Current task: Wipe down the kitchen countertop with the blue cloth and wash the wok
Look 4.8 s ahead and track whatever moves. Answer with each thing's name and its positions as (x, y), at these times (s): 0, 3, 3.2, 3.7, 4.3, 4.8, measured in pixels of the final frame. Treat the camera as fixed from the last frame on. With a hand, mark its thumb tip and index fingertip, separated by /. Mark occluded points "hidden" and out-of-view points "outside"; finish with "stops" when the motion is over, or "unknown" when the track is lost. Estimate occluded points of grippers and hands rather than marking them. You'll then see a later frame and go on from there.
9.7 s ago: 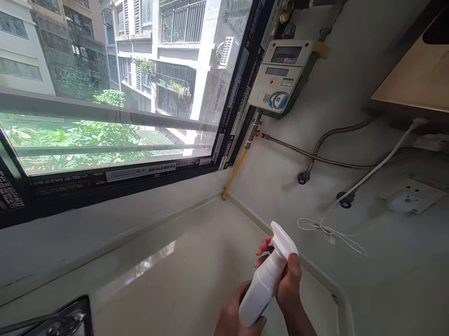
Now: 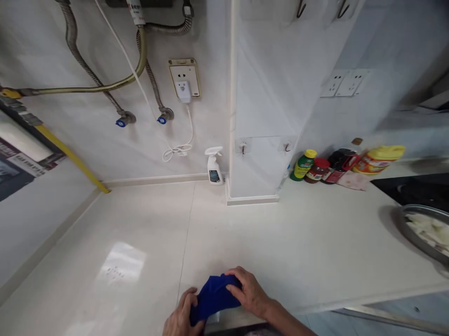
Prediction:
blue cloth: (214, 296) (175, 256) (176, 228) (102, 248) outside (126, 332)
right hand: (228, 288)/(223, 278) (166, 256)/(151, 249) (163, 229)/(159, 219) (81, 256)/(86, 240) outside outside

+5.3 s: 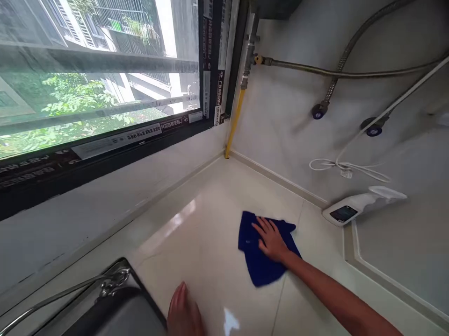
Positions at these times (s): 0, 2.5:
blue cloth: (267, 248) outside
left hand: (191, 303)/(184, 286) outside
right hand: (261, 240)/(252, 224) outside

